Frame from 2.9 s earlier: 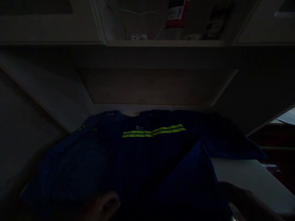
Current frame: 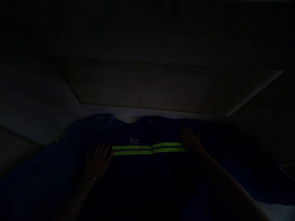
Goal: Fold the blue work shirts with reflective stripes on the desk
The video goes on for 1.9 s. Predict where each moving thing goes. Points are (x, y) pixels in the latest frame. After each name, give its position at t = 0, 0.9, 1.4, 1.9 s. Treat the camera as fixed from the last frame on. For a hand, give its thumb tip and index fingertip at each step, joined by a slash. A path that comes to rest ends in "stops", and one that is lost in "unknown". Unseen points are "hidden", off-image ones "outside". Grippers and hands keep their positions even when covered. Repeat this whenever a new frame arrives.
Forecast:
navy work jacket with wide reflective stripes: (151, 177) (153, 177) (154, 178) (162, 170)

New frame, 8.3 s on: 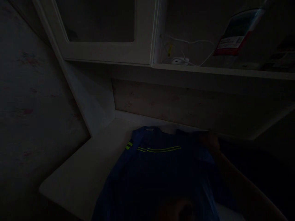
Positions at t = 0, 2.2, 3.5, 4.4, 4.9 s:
blue short-sleeve shirt with thin reflective stripes: (154, 177) (142, 187) (143, 174) stops
left hand: (186, 213)/(184, 200) (93, 202)/(91, 202) (136, 136)/(134, 131) (133, 136)/(133, 130) (131, 150)/(129, 141)
right hand: (203, 131)/(207, 129) (181, 152)/(180, 146) (180, 151)/(180, 145) (178, 150)/(177, 143) (145, 159)/(146, 150)

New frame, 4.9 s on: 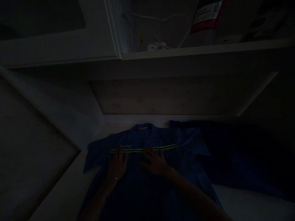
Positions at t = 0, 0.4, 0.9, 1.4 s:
left hand: (127, 155)/(124, 146) (106, 151)/(102, 147) (104, 153)/(100, 149) (94, 156)/(92, 159)
right hand: (142, 162)/(142, 151) (186, 136)/(187, 133) (187, 140)/(187, 135) (187, 141)/(187, 135)

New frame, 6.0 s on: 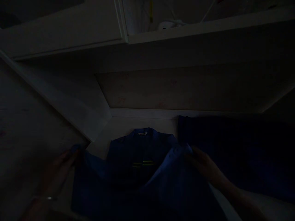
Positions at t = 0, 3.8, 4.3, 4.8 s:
blue short-sleeve shirt with thin reflective stripes: (143, 187) (269, 195) (253, 191) (195, 176)
left hand: (78, 151)/(78, 154) (202, 199)/(200, 197) (202, 150)/(198, 147) (154, 157)/(156, 155)

